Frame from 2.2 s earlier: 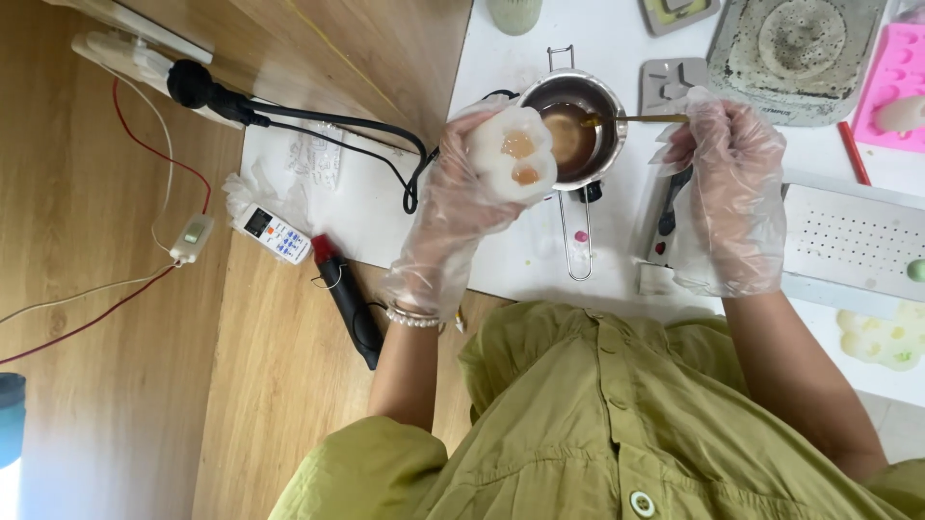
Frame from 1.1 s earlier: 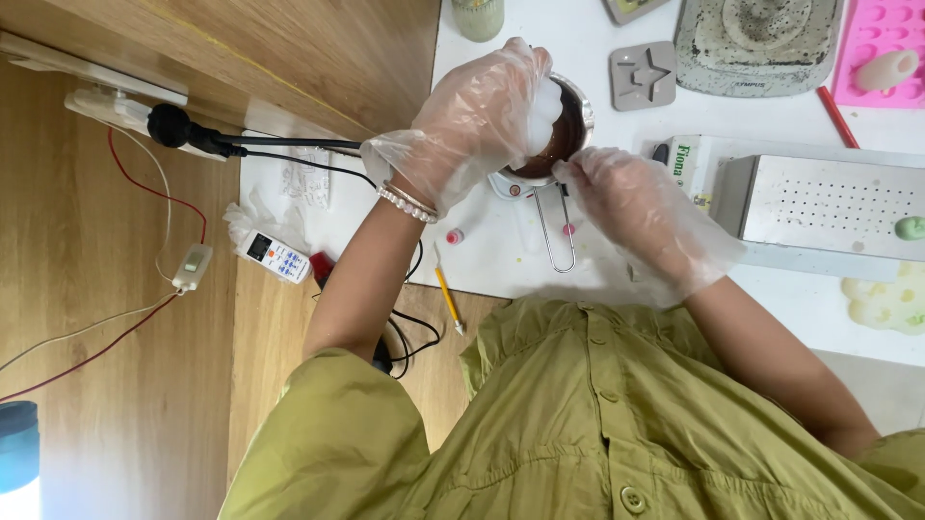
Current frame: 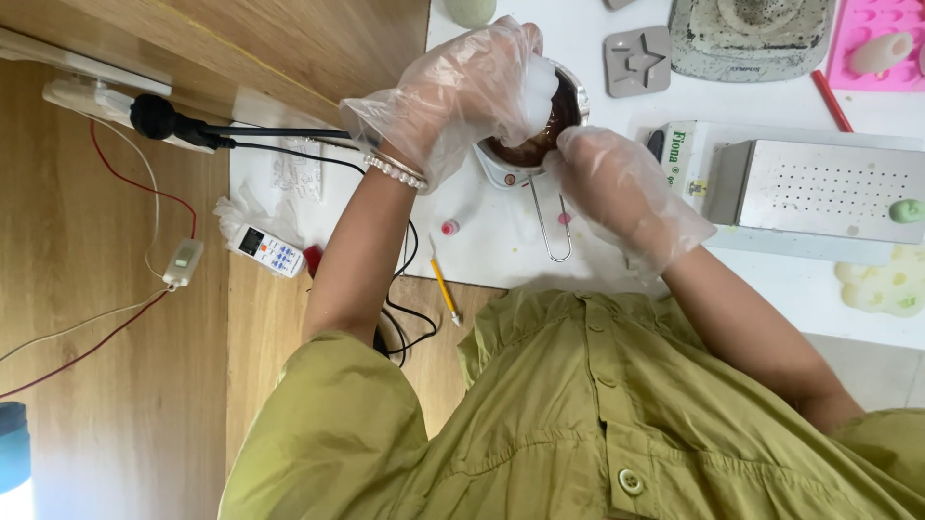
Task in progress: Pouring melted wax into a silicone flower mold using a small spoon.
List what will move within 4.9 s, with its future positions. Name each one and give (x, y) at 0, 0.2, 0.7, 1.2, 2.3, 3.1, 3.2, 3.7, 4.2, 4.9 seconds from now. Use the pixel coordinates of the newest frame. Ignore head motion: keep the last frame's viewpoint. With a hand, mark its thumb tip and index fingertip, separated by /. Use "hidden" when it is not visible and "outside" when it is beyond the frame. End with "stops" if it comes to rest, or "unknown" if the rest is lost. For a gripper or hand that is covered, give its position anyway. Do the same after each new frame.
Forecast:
white silicone flower mold: (532, 97) (532, 101) (514, 112) (537, 120) (855, 33) (334, 136) (338, 171) (381, 167) (373, 167) (426, 131)
small gold long-handled spoon: (545, 174) (547, 175) (560, 174) hidden hidden hidden (555, 159) (561, 145) (546, 142) (572, 155)
left hand: (517, 119)/(524, 61) (518, 124)/(524, 63) (506, 147)/(511, 58) (597, 189)/(472, 53) (827, 184)/outside (486, 131)/(281, 105) (474, 140)/(281, 121) (471, 161)/(334, 143) (464, 175)/(299, 150) (498, 142)/(373, 56)
right hand: (559, 153)/(573, 181) (558, 166)/(576, 195) (571, 172)/(581, 192) (574, 168)/(562, 151) (618, 188)/(616, 162) (551, 155)/(567, 184) (567, 161)/(578, 191) (570, 146)/(572, 174) (557, 148)/(566, 173) (593, 172)/(598, 191)

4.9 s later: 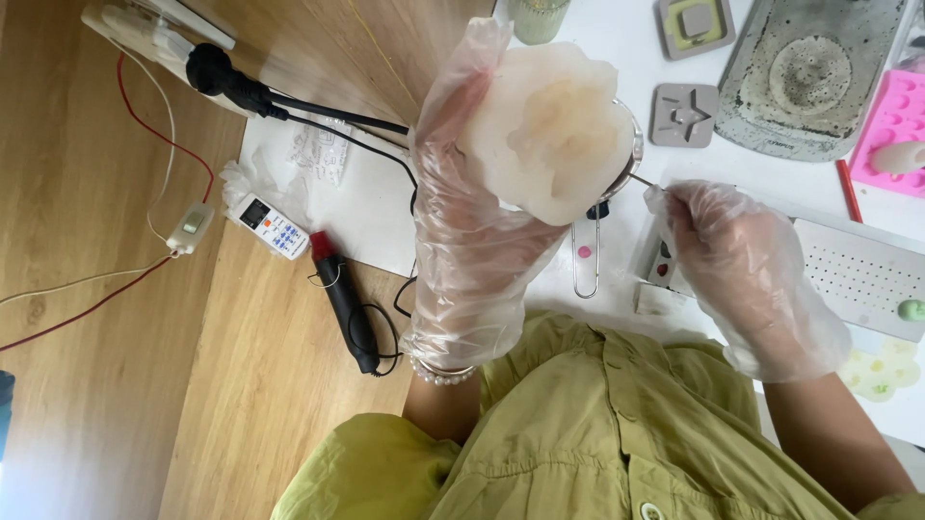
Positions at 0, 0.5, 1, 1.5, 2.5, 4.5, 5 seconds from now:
white silicone flower mold: (549, 130) (574, 112) (586, 113) (613, 115) (549, 127) (630, 163) (618, 164)
small gold long-handled spoon: (642, 181) (761, 119) hidden hidden (715, 137) hidden hidden
left hand: (621, 155)/(518, 42) (626, 157)/(524, 56) (613, 163)/(564, 57) (654, 150)/(585, 52) (606, 166)/(518, 79) (616, 217)/(624, 107) (617, 212)/(605, 110)
right hand: (662, 201)/(661, 220) (838, 173)/(837, 179) unknown

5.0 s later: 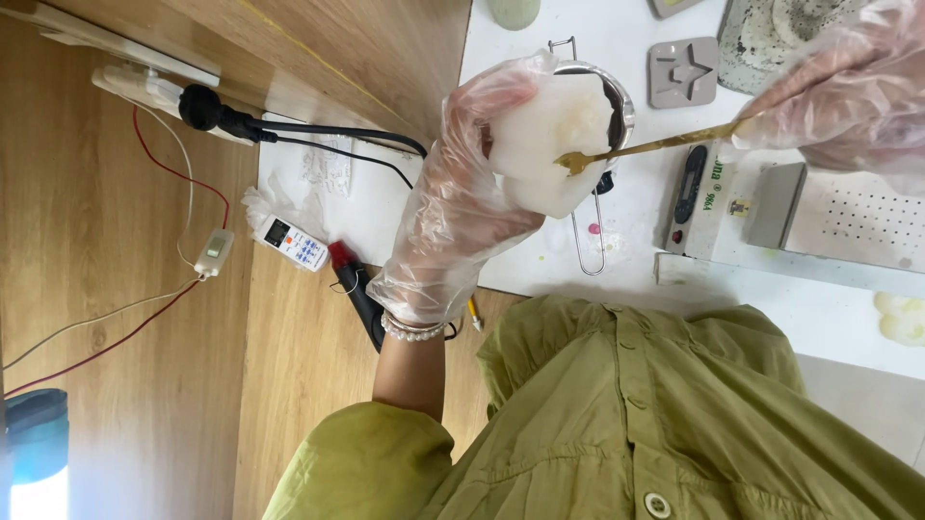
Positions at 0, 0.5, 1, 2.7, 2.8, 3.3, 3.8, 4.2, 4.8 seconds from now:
white silicone flower mold: (552, 144) (498, 143) (462, 150) (564, 163) (567, 165) (539, 148) (486, 146) (480, 149) (481, 136)
small gold long-handled spoon: hidden hidden (628, 143) hidden hidden (616, 178) (629, 148) (590, 163) (627, 135)
left hand: (567, 192)/(521, 93) (543, 176)/(451, 98) (507, 179)/(406, 114) (591, 211)/(531, 121) (588, 209)/(531, 124) (578, 184)/(495, 117) (538, 169)/(428, 115) (528, 174)/(423, 120) (514, 181)/(447, 115)

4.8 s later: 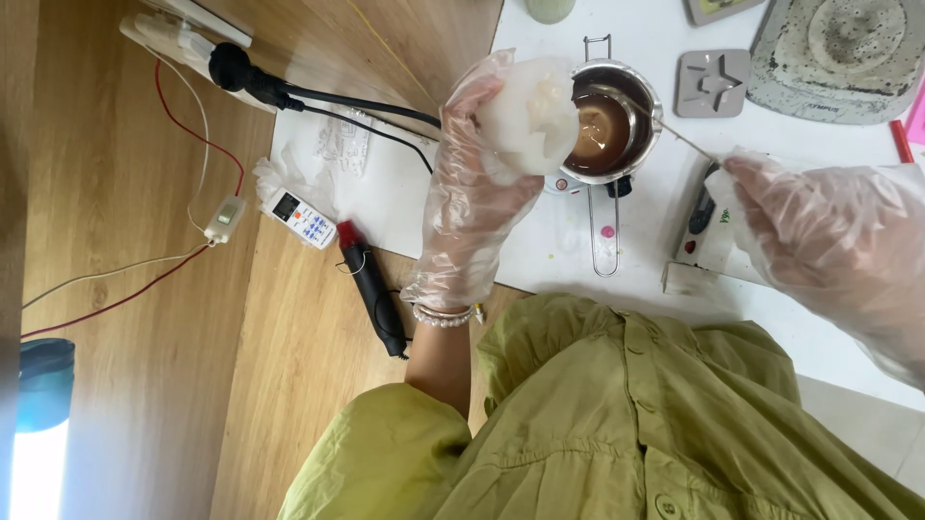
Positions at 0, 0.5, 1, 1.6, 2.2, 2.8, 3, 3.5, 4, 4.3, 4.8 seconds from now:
white silicone flower mold: (532, 116) (539, 133) (551, 130) (554, 126) (562, 139) (515, 138) (520, 136) (515, 144) (550, 130) (523, 133) (507, 151)
small gold long-handled spoon: (669, 130) (598, 149) (600, 159) (595, 142) (586, 179) (609, 146) (646, 152) (609, 149) hidden hidden hidden
left hand: (558, 166)/(502, 90) (569, 169)/(510, 94) (588, 166)/(506, 93) (594, 163)/(514, 93) (598, 174)/(525, 104) (556, 169)/(471, 104) (562, 172)/(470, 108) (562, 178)/(468, 117) (601, 175)/(498, 92) (574, 177)/(467, 109) (555, 186)/(452, 125)
right hand: (739, 206)/(734, 161) (721, 206)/(666, 190) (700, 226)/(674, 187) (681, 228)/(665, 253) (701, 208)/(617, 222) (658, 191)/(642, 189) (668, 177)/(674, 185) (620, 140)/(649, 170) (629, 151)/(639, 175) (638, 145)/(651, 177) (635, 140)/(647, 156)

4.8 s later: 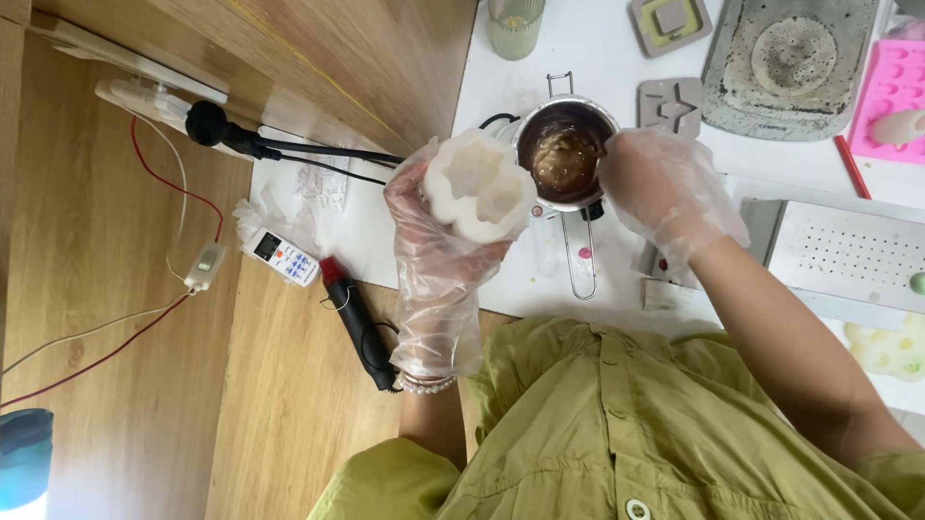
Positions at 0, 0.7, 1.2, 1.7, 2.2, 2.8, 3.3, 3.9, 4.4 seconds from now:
white silicone flower mold: (480, 186) (494, 180) (492, 174) (487, 177) (484, 174) (487, 187) (463, 192) (458, 204) (462, 203)
small gold long-handled spoon: hidden hidden hidden hidden hidden (599, 155) (632, 141) stops
left hand: (528, 217)/(425, 164) (540, 209)/(438, 156) (535, 203)/(436, 150) (531, 198)/(434, 150) (534, 198)/(433, 150) (528, 211)/(438, 163) (444, 188)/(432, 162) (511, 230)/(414, 180) (514, 231)/(415, 179)
right hand: (604, 167)/(617, 181) (603, 168)/(624, 193) (612, 168)/(626, 199) (605, 161)/(624, 194) (613, 168)/(621, 193) (610, 165)/(634, 199) (651, 174)/(650, 183) (661, 170)/(657, 171) (655, 170)/(643, 177)

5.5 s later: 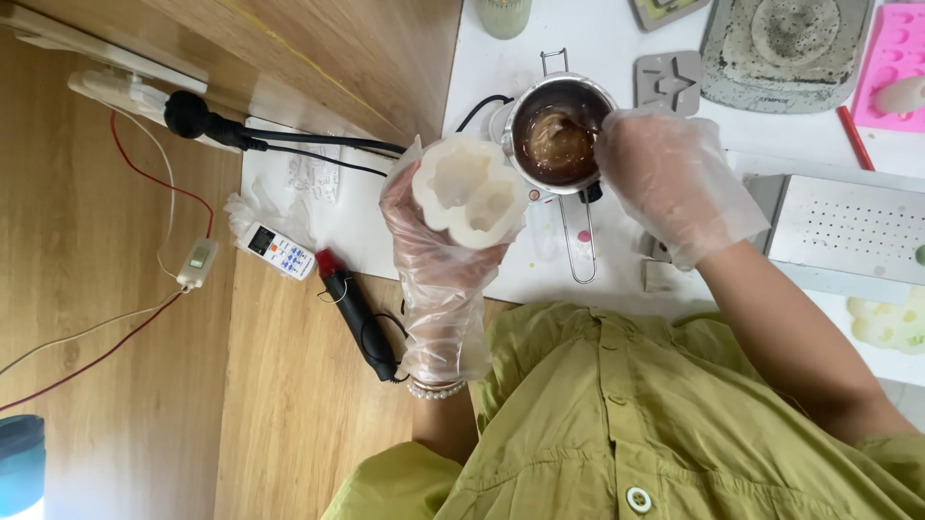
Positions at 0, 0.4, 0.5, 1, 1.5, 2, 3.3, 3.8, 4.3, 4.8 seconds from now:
white silicone flower mold: (470, 189) (475, 192) (481, 190) (446, 192) (442, 192) (492, 178) (481, 183) (522, 155) (503, 161) (482, 174)
small gold long-handled spoon: (585, 130) (593, 143) (603, 143) (600, 164) (589, 161) (604, 135) (581, 163) (568, 147) (598, 135) (577, 164)
left hand: (524, 214)/(419, 166) (530, 216)/(419, 169) (477, 198)/(431, 152) (494, 204)/(388, 172) (482, 202)/(385, 176) (530, 199)/(445, 158) (529, 204)/(442, 168) (565, 179)/(479, 133) (550, 186)/(464, 145) (528, 189)/(441, 156)
right hand: (598, 137)/(625, 167) (608, 150)/(638, 189) (624, 154)/(639, 181) (632, 169)/(640, 185) (609, 160)/(625, 175) (667, 151)/(661, 156) (621, 167)/(617, 174) (633, 172)/(627, 179) (638, 149)/(647, 169) (621, 167)/(619, 176)

